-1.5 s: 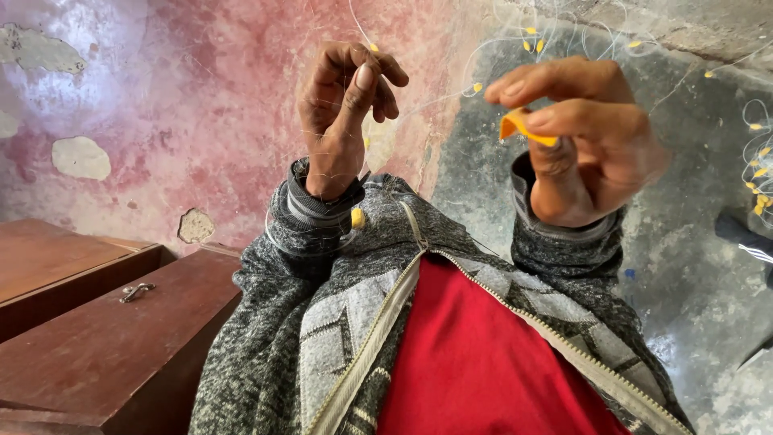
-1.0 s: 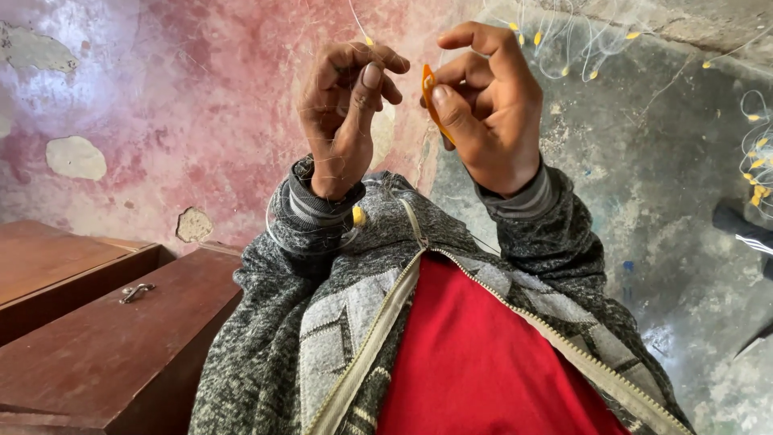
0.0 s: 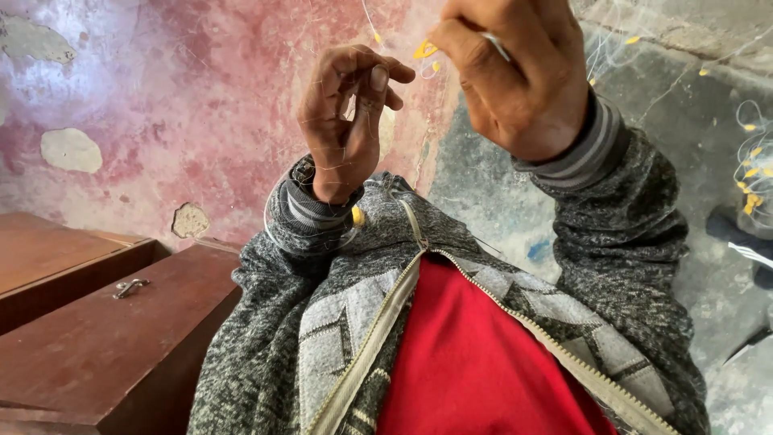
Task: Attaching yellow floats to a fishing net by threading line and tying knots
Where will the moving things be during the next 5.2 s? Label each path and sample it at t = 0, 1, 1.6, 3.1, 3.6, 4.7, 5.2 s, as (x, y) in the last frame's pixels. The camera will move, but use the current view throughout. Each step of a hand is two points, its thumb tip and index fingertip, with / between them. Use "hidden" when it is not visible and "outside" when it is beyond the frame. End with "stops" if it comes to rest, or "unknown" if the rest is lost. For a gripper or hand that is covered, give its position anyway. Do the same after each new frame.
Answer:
orange plastic netting needle: (432, 48) (426, 61) (428, 42) (448, 68) (444, 70) (430, 74) (457, 92)
clear fishing net with yellow floats: (413, 75) (421, 64) (415, 64) (469, 66) (468, 66) (458, 61) (437, 62)
left hand: (378, 73)/(380, 73) (397, 63)/(397, 63) (396, 63)/(396, 60) (415, 68)/(408, 62) (406, 66)/(401, 63) (391, 68)/(380, 72) (378, 66)/(366, 65)
right hand: (471, 30)/(440, 30) (445, 71)/(431, 56) (455, 50)/(427, 41) (428, 102)/(418, 90) (427, 107)/(421, 100) (428, 121)/(422, 113) (472, 132)/(467, 134)

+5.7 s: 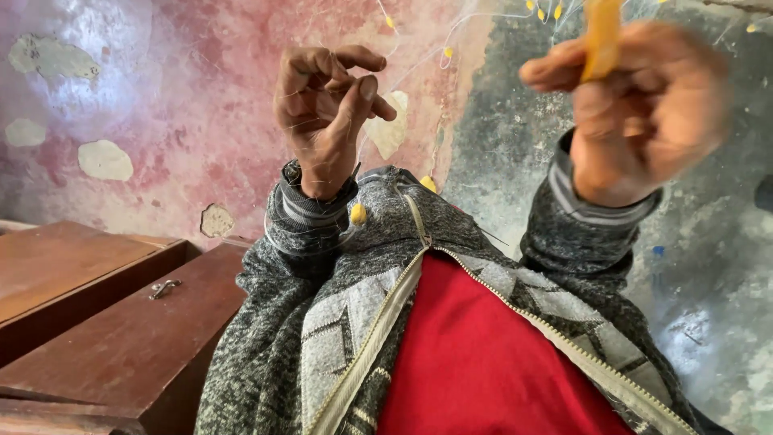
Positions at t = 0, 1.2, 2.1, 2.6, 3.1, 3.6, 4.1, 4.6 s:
orange plastic netting needle: (601, 39) (494, 81) (414, 94) (420, 72) (420, 72) (408, 108) (407, 96) (401, 78)
clear fishing net with yellow floats: (417, 65) (417, 70) (421, 64) (428, 46) (417, 47) (413, 65) (423, 68) (428, 60)
left hand: (367, 80)/(343, 79) (373, 84)/(346, 81) (373, 83)/(349, 88) (369, 86)/(350, 86) (369, 87)/(351, 91) (375, 86)/(352, 90) (376, 86)/(355, 91) (383, 79)/(364, 81)
right hand: (589, 85)/(616, 37) (524, 96)/(497, 79) (432, 106)/(426, 81) (440, 93)/(436, 65) (439, 91)/(435, 63) (421, 122)/(421, 102) (422, 114)/(421, 90) (401, 100)/(411, 78)

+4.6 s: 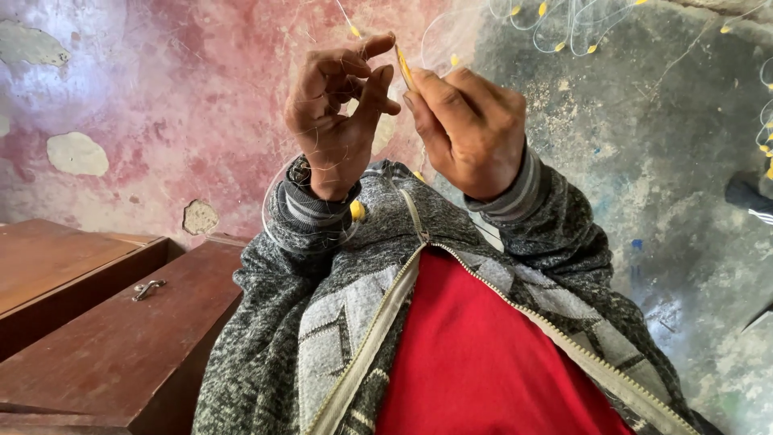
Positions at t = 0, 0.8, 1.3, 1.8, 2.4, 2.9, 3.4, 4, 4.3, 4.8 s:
orange plastic netting needle: (406, 73) (404, 53) (405, 53) (404, 67) (402, 79) (428, 41) (706, 83) (538, 71) (498, 51) (672, 60)
clear fishing net with yellow floats: (435, 54) (464, 60) (464, 61) (472, 57) (455, 19) (459, 22) (427, 49) (403, 54) (407, 58) (409, 66)
left hand: (388, 73)/(369, 74) (384, 71)/(365, 71) (388, 63)/(363, 59) (404, 55)/(385, 55) (409, 66)/(396, 66) (399, 46)/(398, 53) (357, 39)/(355, 50) (353, 75)/(347, 55) (347, 77)/(345, 62) (335, 78)/(338, 57)
right hand: (405, 95)/(416, 73) (392, 89)/(407, 83) (376, 97)/(388, 76) (374, 143)/(388, 99) (431, 51)/(420, 41) (477, 43)/(475, 54) outside/(764, 47) (562, 38)/(540, 38) (506, 15)/(488, 19) (679, 77)/(663, 40)

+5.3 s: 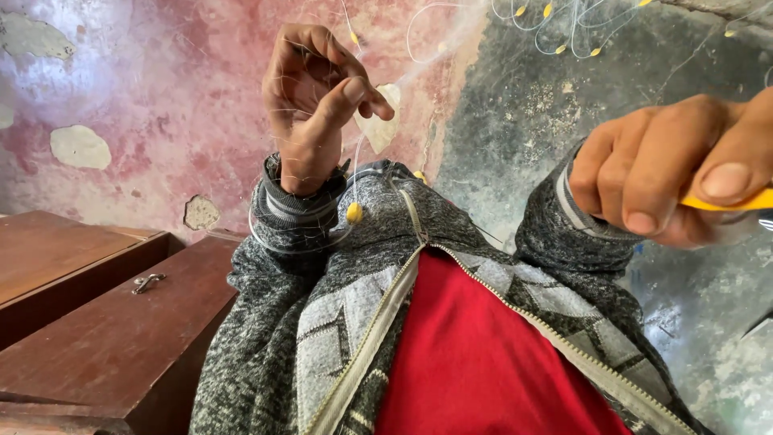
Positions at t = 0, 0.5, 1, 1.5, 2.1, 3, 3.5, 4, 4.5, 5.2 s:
orange plastic netting needle: (725, 202) (634, 116) (431, 37) (398, 32) (692, 92) (515, 80) (591, 19) (593, 30) (593, 25) (426, 61)
clear fishing net with yellow floats: (417, 68) (416, 79) (409, 82) (402, 90) (410, 86) (404, 66) (403, 65) (406, 72) (404, 71) (391, 74)
left hand: (361, 80)/(337, 62) (374, 80)/(334, 64) (360, 80)/(327, 66) (356, 81)/(325, 65) (340, 83)/(323, 66) (342, 92)/(320, 75) (338, 95)/(315, 78) (333, 96)/(312, 80) (335, 95)/(313, 79) (350, 96)/(323, 80)
right hand: (669, 222)/(706, 197) (633, 114)/(632, 99) (483, 12)/(439, 16) (446, 22)/(400, 0) (737, 114)/(693, 77) (531, 86)/(520, 55) outside/(584, 24) (587, 4)/(582, 14) outside (430, 59)/(418, 47)

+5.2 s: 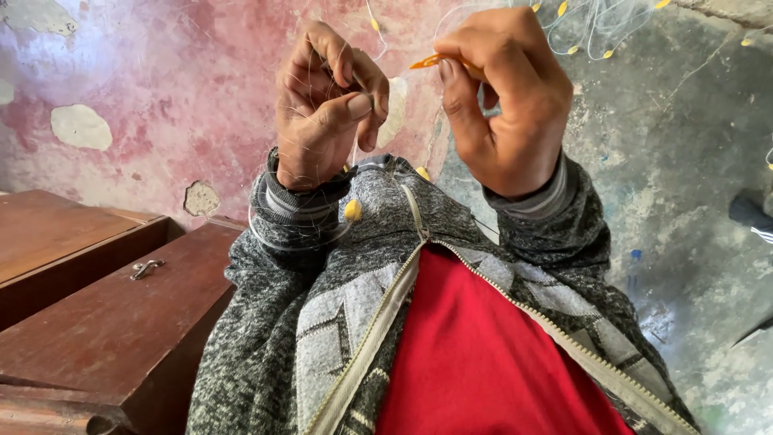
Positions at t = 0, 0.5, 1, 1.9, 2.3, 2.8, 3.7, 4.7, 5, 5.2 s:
orange plastic netting needle: (449, 62) (436, 64) (401, 75) (565, 142) (694, 222) (507, 127) hidden hidden (503, 140) (490, 101)
clear fishing net with yellow floats: (411, 73) (405, 70) (406, 59) (425, 57) (449, 71) (463, 85) (473, 98) (497, 90) (484, 87) (488, 79)
left hand: (368, 94)/(340, 76) (376, 98)/(352, 78) (375, 85)/(349, 73) (375, 82)/(348, 72) (381, 80)/(355, 79) (405, 94)/(370, 91) (427, 114)/(396, 113) (451, 115)/(419, 123) (447, 141)/(413, 114) (430, 179)/(423, 112)
right hand: (454, 59)/(442, 46) (428, 60)/(433, 36) (424, 81)/(407, 78) (602, 161)/(610, 138) (673, 222)/(674, 215) (476, 123)/(475, 94) (417, 211)/(408, 215) (449, 243)/(437, 246) (478, 144)/(472, 106) (469, 115)/(451, 106)

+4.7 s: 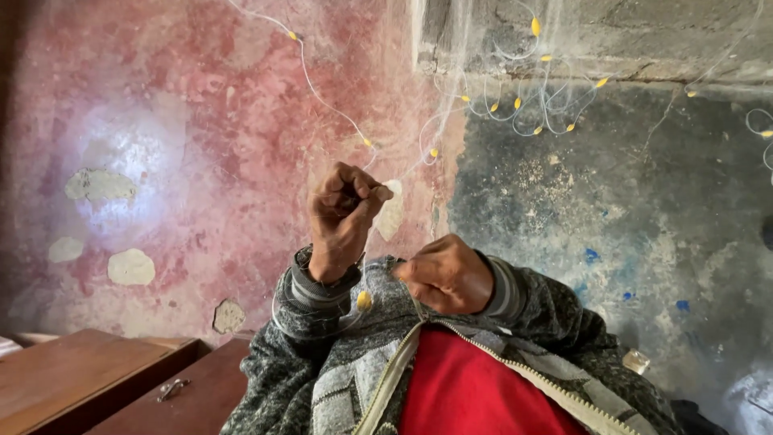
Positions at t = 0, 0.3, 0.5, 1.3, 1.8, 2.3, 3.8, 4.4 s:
orange plastic netting needle: hidden (437, 198) (417, 172) (494, 186) (484, 195) (443, 200) (443, 196) (448, 197)
clear fishing net with yellow floats: (417, 163) (399, 162) (395, 156) (433, 182) (405, 188) (336, 173) stops
left hand: (389, 186)/(367, 195) (383, 202)/(356, 188) (369, 227)/(362, 186) (348, 249)/(385, 186) (321, 256)/(363, 189) (241, 215)/(311, 224) (257, 223)/(327, 231) (262, 235)/(331, 232)
right hand: (405, 280)/(400, 287) (419, 204)/(409, 178) (404, 184)/(391, 180) (467, 192)/(465, 196) (456, 197)/(456, 202) (417, 197)/(418, 203) (418, 193)/(420, 200) (423, 193)/(425, 200)

